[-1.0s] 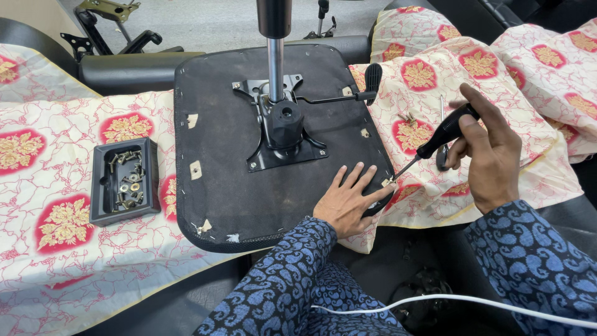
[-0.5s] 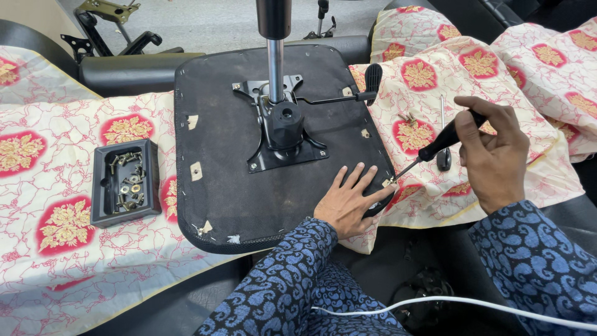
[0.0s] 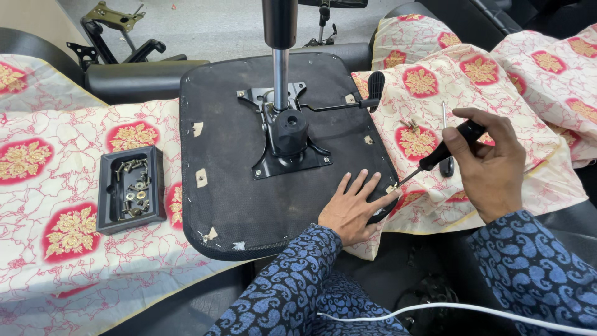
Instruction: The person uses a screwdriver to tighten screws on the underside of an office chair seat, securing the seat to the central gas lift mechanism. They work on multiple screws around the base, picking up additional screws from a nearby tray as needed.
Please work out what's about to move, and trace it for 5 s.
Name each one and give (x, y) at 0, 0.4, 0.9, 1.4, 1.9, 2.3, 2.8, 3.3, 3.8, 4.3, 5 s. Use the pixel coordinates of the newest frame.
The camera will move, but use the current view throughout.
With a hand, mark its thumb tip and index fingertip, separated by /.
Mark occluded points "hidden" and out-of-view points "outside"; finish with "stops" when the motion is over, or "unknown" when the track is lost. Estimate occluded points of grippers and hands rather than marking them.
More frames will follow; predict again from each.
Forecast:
right hand: (452, 130)/(459, 111) (455, 134)/(461, 107) (461, 133)/(469, 107) (466, 132)/(469, 108) (469, 132)/(471, 108) (477, 130)/(474, 101) (471, 129)/(470, 103) (464, 130)/(466, 104) (469, 130)/(472, 105) (466, 127)/(467, 108) (474, 129)/(477, 103)

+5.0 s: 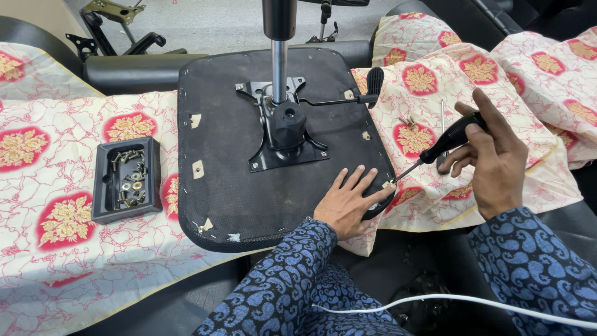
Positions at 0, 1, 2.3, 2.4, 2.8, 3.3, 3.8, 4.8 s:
right hand: (467, 125)/(470, 100) (468, 128)/(468, 101) (461, 125)/(465, 107) (478, 123)/(476, 100) (463, 125)/(464, 107) stops

